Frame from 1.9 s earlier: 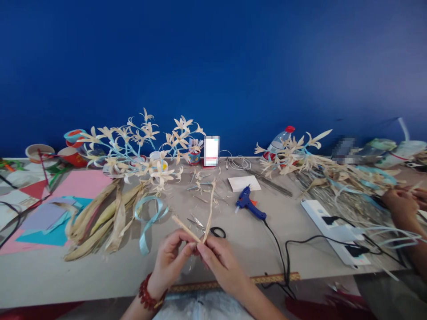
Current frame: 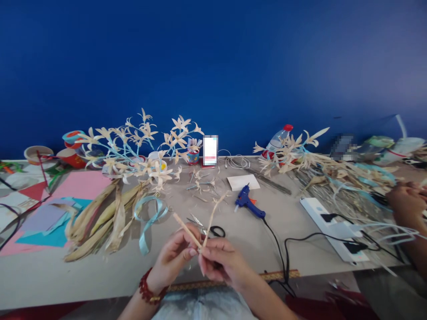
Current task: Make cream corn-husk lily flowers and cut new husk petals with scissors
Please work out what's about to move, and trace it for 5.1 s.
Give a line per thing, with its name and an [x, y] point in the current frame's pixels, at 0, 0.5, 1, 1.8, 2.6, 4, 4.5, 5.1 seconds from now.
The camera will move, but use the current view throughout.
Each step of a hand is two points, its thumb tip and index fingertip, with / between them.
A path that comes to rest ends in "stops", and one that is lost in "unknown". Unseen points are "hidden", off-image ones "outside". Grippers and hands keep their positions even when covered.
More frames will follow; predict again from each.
thin wooden stick: [199, 245] [201, 241] [207, 237] [205, 238] [212, 239] [254, 241] stops
long cream corn-husk strip: [211, 218] [213, 212] [213, 215] [212, 216] [208, 228] [196, 226] [183, 239] [177, 220]
left hand: [194, 248]/[196, 250] [199, 246]/[202, 244] [194, 247]/[197, 242] [198, 243]/[199, 245] [192, 243]/[194, 248] [195, 243]/[194, 242] [196, 259]/[195, 259] [178, 219]/[176, 221]
right hand: [202, 246]/[202, 269] [205, 242]/[204, 263] [208, 238]/[210, 261] [208, 237]/[205, 258] [213, 235]/[218, 258] [199, 254]/[200, 252] [202, 262]/[201, 263] [220, 240]/[219, 237]

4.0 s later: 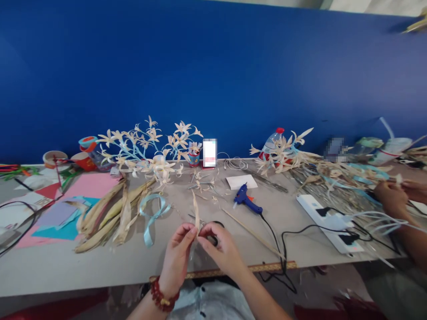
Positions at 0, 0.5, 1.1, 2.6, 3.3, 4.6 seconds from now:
long cream corn-husk strip: [196, 215] [185, 226] [180, 210] [183, 208] [177, 207] [177, 208]
black-handled scissors: [207, 225] [207, 225] [211, 225] [209, 231] [197, 224] [198, 224]
left hand: [195, 229]/[195, 229] [196, 243]/[196, 244] [180, 209]/[178, 212] [189, 208]/[187, 209] stops
right hand: [199, 238]/[200, 237] [203, 248]/[201, 248] [219, 232]/[218, 229] [207, 235]/[216, 240] [198, 228]/[191, 236] [200, 227]/[190, 236]

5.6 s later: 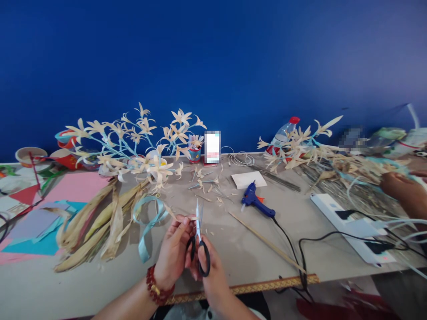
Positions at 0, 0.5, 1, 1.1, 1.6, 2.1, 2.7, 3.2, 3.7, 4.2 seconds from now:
long cream corn-husk strip: [177, 219] [177, 219] [180, 218] [181, 219] [182, 220] [188, 221] [196, 227] [200, 218] [204, 215] [193, 213]
black-handled scissors: [199, 236] [198, 235] [203, 239] [204, 240] [207, 245] [219, 258] [220, 230] [218, 228] [222, 218] [207, 256]
left hand: [187, 220]/[185, 222] [187, 220]/[185, 222] [188, 219]/[187, 221] [188, 220]/[188, 221] [190, 220]/[188, 221] [199, 229]/[198, 230] [205, 239]/[205, 239] [205, 236]/[205, 240] [203, 236]/[202, 241] [195, 231]/[196, 235]
right hand: [199, 245]/[190, 248] [198, 246]/[191, 250] [205, 253]/[202, 257] [208, 254]/[204, 257] [206, 253]/[212, 259] [228, 271]/[228, 269] [209, 251]/[217, 237] [205, 242]/[214, 234] [204, 235]/[214, 228] [206, 271]/[212, 270]

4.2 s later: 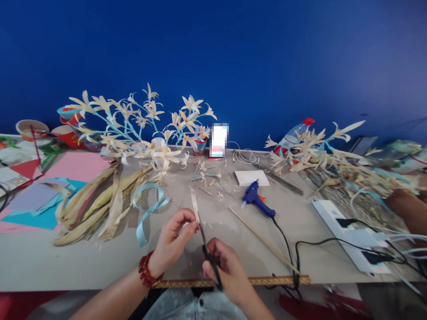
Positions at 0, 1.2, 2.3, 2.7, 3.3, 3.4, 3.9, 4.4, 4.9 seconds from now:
long cream corn-husk strip: [195, 204] [194, 196] [199, 195] [198, 197] [197, 193] stops
black-handled scissors: [206, 248] [205, 244] [207, 242] [210, 242] [224, 212] [222, 211] [229, 216] [224, 219] [208, 244]
small cream corn-husk piece: hidden hidden hidden hidden [207, 229] [207, 234] [205, 230] [202, 226] [197, 223]
left hand: [195, 222]/[196, 226] [195, 223]/[195, 229] [197, 224]/[197, 233] [196, 224]/[197, 232] [204, 236]/[201, 242] [206, 240]/[202, 246] [199, 225]/[201, 229] [199, 225]/[199, 227] [196, 223]/[194, 229]
right hand: [204, 262]/[209, 261] [202, 257]/[210, 260] [205, 254]/[213, 259] [207, 251]/[217, 255] [209, 231]/[214, 221] [208, 231]/[213, 220] [211, 228]/[216, 221] [205, 230]/[211, 224] [206, 259]/[213, 254]

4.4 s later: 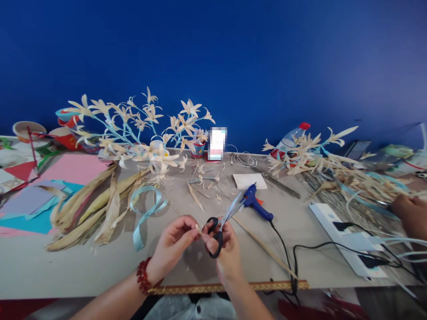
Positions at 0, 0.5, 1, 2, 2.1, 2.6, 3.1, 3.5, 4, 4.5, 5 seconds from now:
black-handled scissors: [222, 223] [206, 249] [206, 248] [216, 234] [222, 229] [217, 227] [223, 234] [217, 236] stops
small cream corn-husk piece: [199, 230] [194, 227] [194, 226] [193, 223] [194, 223] [200, 234] [196, 227] [196, 221] [203, 207] stops
left hand: [197, 229]/[197, 232] [194, 227]/[192, 233] [193, 228]/[192, 234] [193, 222]/[191, 227] [194, 222]/[192, 227] [196, 227]/[198, 232] [193, 222]/[192, 224] [193, 217]/[190, 222] [199, 206]/[200, 211] [198, 210]/[200, 212] [197, 210]/[201, 209]
right hand: [202, 234]/[209, 228] [204, 263]/[210, 258] [202, 260]/[211, 258] [207, 251]/[214, 242] [204, 245]/[210, 233] [200, 244]/[210, 232] [231, 244]/[230, 236] [225, 242]/[224, 231] [209, 207]/[204, 208] [205, 210]/[205, 213] [206, 209]/[206, 213]

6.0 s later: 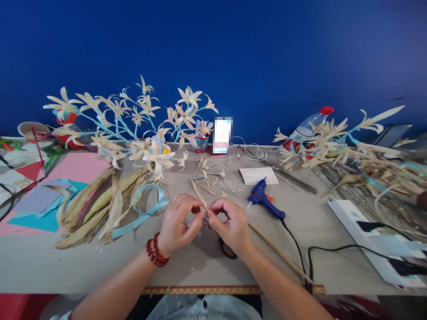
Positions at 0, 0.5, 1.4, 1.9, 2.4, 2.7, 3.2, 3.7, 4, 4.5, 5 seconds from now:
left hand: [197, 212]/[201, 210] [200, 214]/[202, 220] [197, 213]/[200, 218] [196, 212]/[199, 217] [197, 213]/[200, 218] [196, 212]/[199, 216] [195, 212]/[197, 217] [196, 214]/[198, 219] [196, 212]/[198, 218] [194, 211]/[195, 218] [200, 213]/[204, 210]
right hand: [211, 211]/[211, 214] [208, 211]/[207, 213] [212, 206]/[209, 204] [215, 204]/[212, 205] [212, 205]/[210, 207] [207, 212]/[205, 208] [217, 202]/[215, 205] [213, 205]/[212, 209] [207, 210]/[206, 210] [210, 215]/[199, 208] [208, 206]/[209, 210]

